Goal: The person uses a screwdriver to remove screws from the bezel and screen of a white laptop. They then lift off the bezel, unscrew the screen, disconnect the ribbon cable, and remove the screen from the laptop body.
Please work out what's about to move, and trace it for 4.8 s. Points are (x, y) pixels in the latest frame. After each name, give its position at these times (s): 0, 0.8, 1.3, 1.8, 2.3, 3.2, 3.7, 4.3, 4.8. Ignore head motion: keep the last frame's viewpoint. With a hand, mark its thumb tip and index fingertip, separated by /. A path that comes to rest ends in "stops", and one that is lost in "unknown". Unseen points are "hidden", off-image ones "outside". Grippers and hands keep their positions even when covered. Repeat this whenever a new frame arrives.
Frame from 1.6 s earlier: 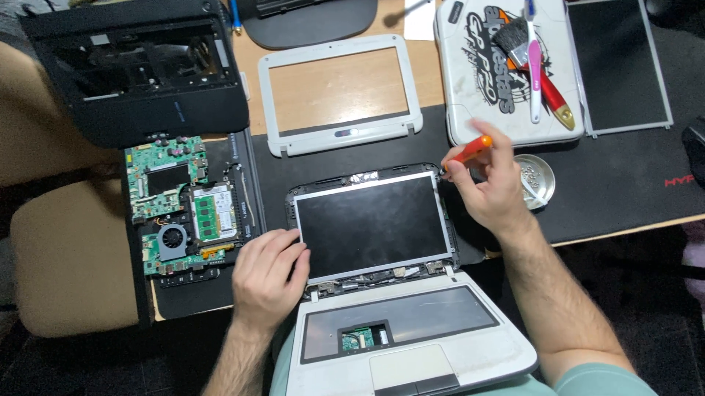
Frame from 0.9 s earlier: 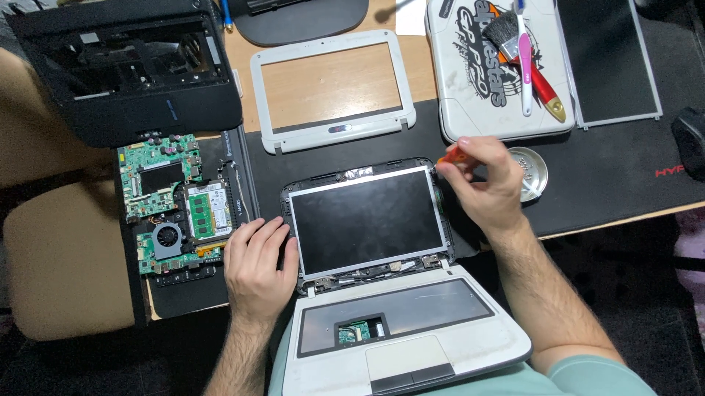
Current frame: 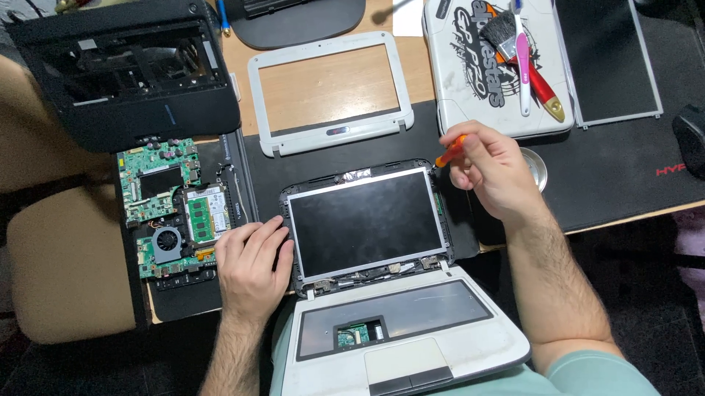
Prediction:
orange-handled screwdriver: (449, 154) (449, 153) (460, 150) (457, 150) (547, 155) (343, 166) (283, 168) (264, 186) (258, 191)
left hand: (290, 238)/(286, 230) (293, 239)/(286, 231) (296, 238)/(286, 231) (296, 238)/(286, 231) (294, 237)/(285, 228) (303, 242)/(286, 221) stops
right hand: (467, 136)/(449, 140) (449, 148)/(444, 130) (479, 142)/(457, 123) (475, 145)/(455, 126) (558, 143)/(560, 147) (334, 185)/(330, 138) (276, 183)/(271, 153) (263, 190)/(249, 181) (248, 202)/(244, 187)

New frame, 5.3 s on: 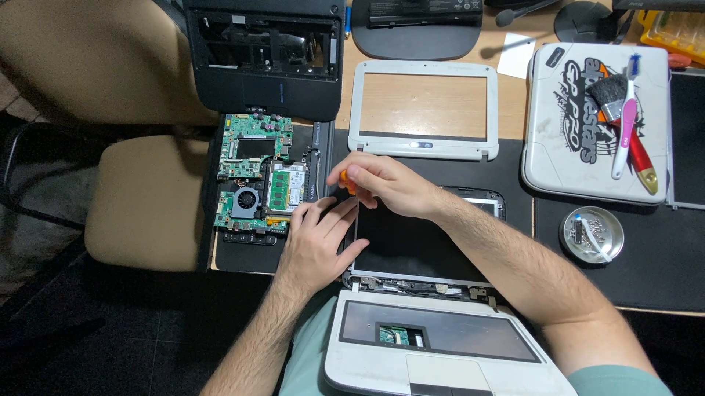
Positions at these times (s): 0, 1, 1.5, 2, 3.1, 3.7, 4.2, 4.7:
orange-handled screwdriver: (348, 181) (351, 176) (354, 176) (357, 166) (351, 178) (355, 179) (354, 170) (355, 172)
right hand: (349, 166)/(333, 182) (351, 161)/(334, 169) (343, 177)/(341, 166) (348, 164)/(336, 159) (344, 185)/(335, 162) (348, 170)/(342, 175) (351, 167)/(339, 159) (349, 168)/(339, 159)

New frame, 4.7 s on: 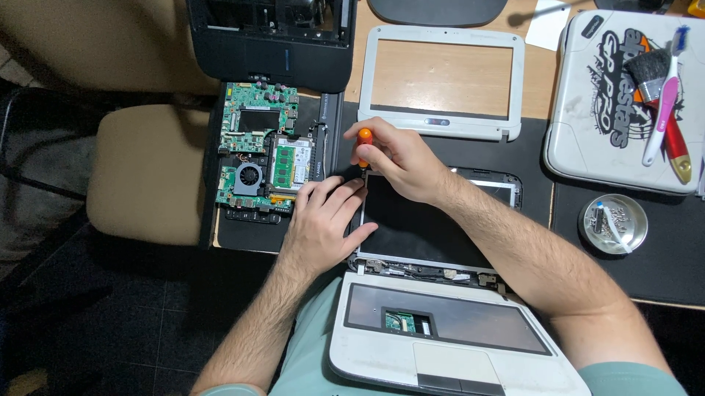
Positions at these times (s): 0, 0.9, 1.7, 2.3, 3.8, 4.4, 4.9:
right hand: (359, 145)/(348, 135) (354, 165)/(353, 138) (366, 143)/(342, 133) (368, 144)/(346, 141) (360, 146)/(343, 142) (362, 146)/(345, 142) (367, 142)/(342, 141)

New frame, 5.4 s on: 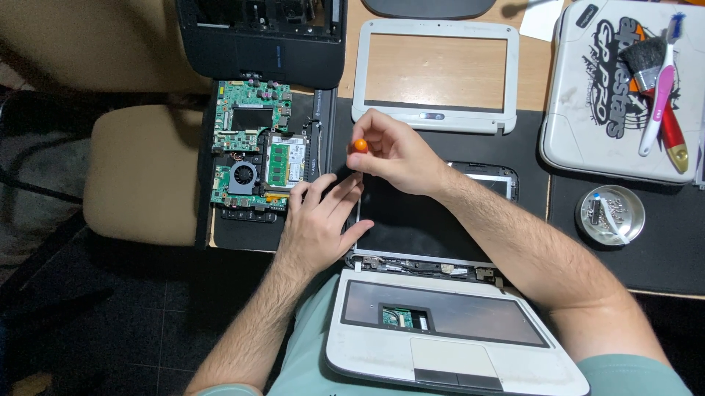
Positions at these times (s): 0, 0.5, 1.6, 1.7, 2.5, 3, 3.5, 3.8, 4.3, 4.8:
orange-handled screwdriver: (359, 151) (354, 146) (416, 153) (413, 151) (413, 149) (413, 149) (380, 144) (369, 147) (364, 154) (353, 149)
left hand: (372, 222)/(360, 190) (373, 223)/(361, 189) (363, 165)/(356, 164) (358, 164)/(354, 163) (358, 163)/(360, 161) (359, 168)/(359, 163) (376, 214)/(358, 186) (380, 219)/(354, 181) (379, 217)/(353, 181) (380, 217)/(362, 183)
right hand: (345, 158)/(346, 142) (354, 139)/(338, 133) (417, 146)/(400, 138) (415, 143)/(399, 136) (416, 142)/(399, 135) (415, 142)/(398, 135) (377, 151)/(363, 131) (366, 153)/(355, 130) (361, 162)/(345, 138) (357, 137)/(334, 141)

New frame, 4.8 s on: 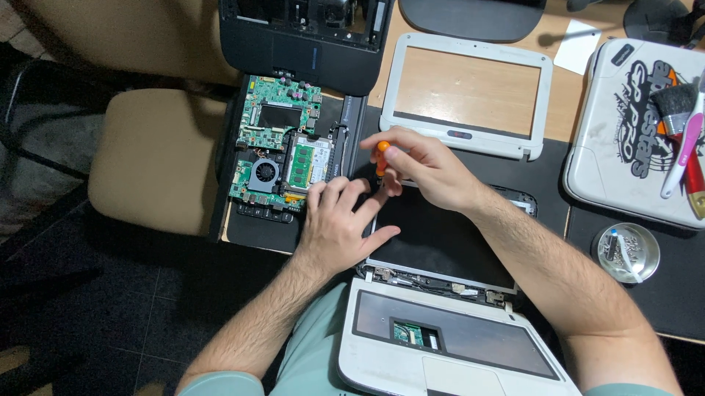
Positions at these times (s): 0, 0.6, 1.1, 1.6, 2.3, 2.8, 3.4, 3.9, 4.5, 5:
orange-handled screwdriver: (382, 160) (379, 161) (390, 152) (384, 163) (385, 154) (406, 142) (423, 144) (425, 143) (426, 145) (412, 153)
left hand: (399, 229)/(384, 194) (370, 211)/(379, 205) (374, 211)/(377, 207) (374, 212)/(376, 205) (376, 211)/(378, 205) (374, 209)/(375, 198) (367, 212)/(375, 202) (369, 198)/(376, 180) (369, 189)/(373, 186) (368, 191)/(374, 186)
right hand: (388, 149)/(363, 150) (382, 154)/(364, 145) (389, 151)/(374, 134) (388, 157)/(366, 150) (392, 144)/(366, 134) (401, 140)/(402, 127) (415, 148)/(423, 125) (417, 143)/(423, 126) (418, 146)/(427, 124) (400, 162)/(410, 143)

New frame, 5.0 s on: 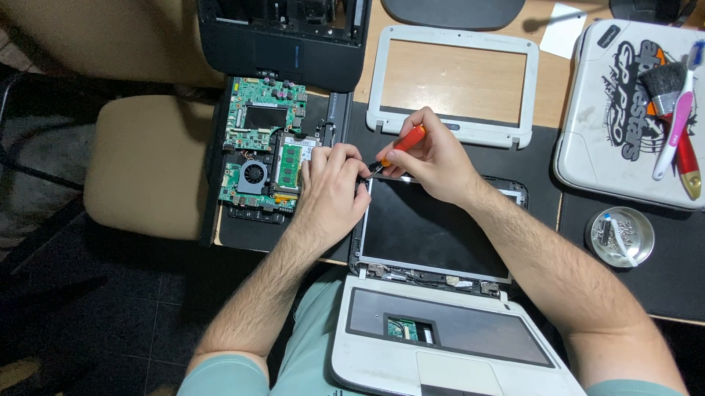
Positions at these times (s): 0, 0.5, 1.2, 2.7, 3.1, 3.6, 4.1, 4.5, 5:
orange-handled screwdriver: (399, 147) (424, 139) (704, 251) (559, 289) (560, 289) (556, 277) (555, 284) (568, 279) (690, 263)
left hand: (358, 187)/(363, 182) (360, 190)/(365, 177) (373, 208)/(369, 209) (377, 210)/(376, 205) (377, 210)/(376, 205) (379, 212)/(375, 205) (378, 211)/(374, 205) (381, 212)/(376, 204) (358, 226)/(357, 226)
right hand: (387, 157)/(396, 137) (414, 142)/(422, 118) (663, 239)/(687, 243) (581, 298)/(584, 280) (578, 302)/(563, 279) (586, 283)/(549, 265) (554, 290)/(553, 269) (599, 285)/(566, 263) (654, 247)/(667, 247)

